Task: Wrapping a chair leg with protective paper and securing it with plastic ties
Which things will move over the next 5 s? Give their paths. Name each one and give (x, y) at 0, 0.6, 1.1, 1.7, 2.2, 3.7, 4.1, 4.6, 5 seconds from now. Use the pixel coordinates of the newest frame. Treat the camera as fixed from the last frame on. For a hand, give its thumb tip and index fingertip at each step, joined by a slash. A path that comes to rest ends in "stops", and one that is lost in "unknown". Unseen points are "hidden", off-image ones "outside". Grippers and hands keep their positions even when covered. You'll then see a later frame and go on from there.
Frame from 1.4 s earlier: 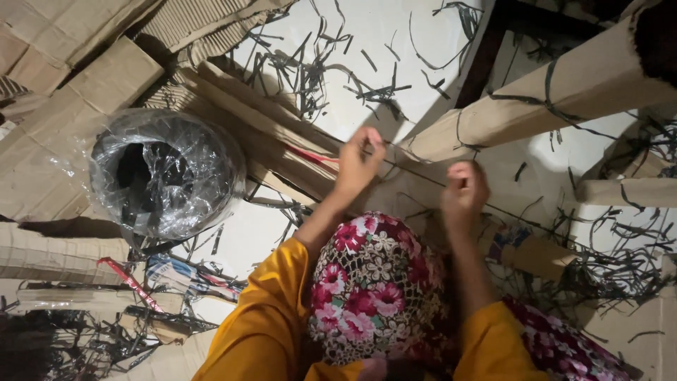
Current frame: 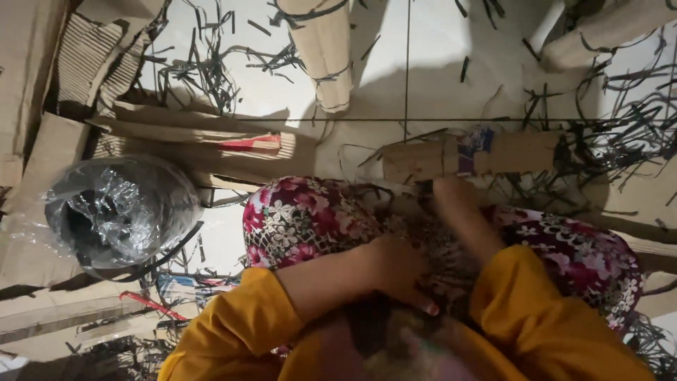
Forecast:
black-handled scissors: (443, 175) (416, 171) (389, 173) (356, 153) (408, 150) (465, 162) (479, 171) stops
knotted black plastic tie: (331, 107) (331, 107) (345, 112) (335, 114) (344, 107) stops
black plastic tie scrap: hidden hidden hidden hidden hidden (370, 164) (376, 170) (447, 141) (520, 144)
left hand: (434, 313)/(415, 282) (318, 102)/(316, 106) (333, 110)/(339, 115) (324, 118)/(333, 130) (319, 143)/(331, 146) (436, 299)/(430, 301) (436, 301)/(433, 299) (449, 278)/(424, 253) (411, 228)/(397, 205)
right hand: (444, 196)/(444, 195) (446, 196)/(442, 169) (424, 192)/(417, 171) (386, 167)/(384, 170) (428, 168)/(434, 174) (460, 142)/(465, 148) (380, 165)/(380, 162) (454, 155)/(453, 151) (519, 148)/(517, 139)

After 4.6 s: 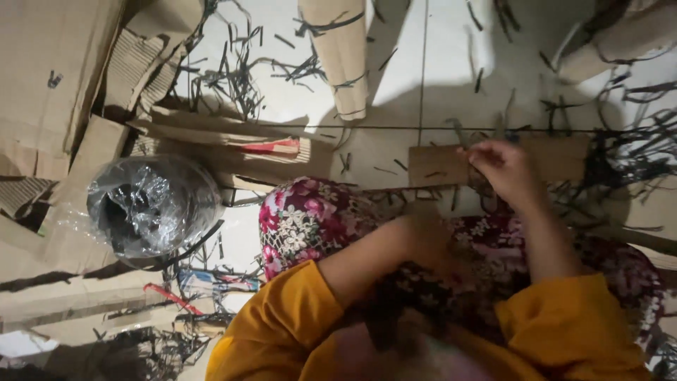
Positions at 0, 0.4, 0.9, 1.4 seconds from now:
dark wooden chair with cardboard-wrapped legs: (334, 26) (334, 26) (302, 45) (471, 67)
knotted black plastic tie: (351, 113) (351, 113) (333, 109) hidden
black plastic tie scrap: (461, 143) (539, 146) hidden hidden
left hand: (460, 281)/(436, 255) (422, 230)/(408, 207) (331, 99)/(303, 65) (457, 135)/(423, 107)
right hand: (468, 157)/(468, 153) (538, 150)/(537, 141) (432, 164)/(430, 160) (446, 163)/(466, 160)

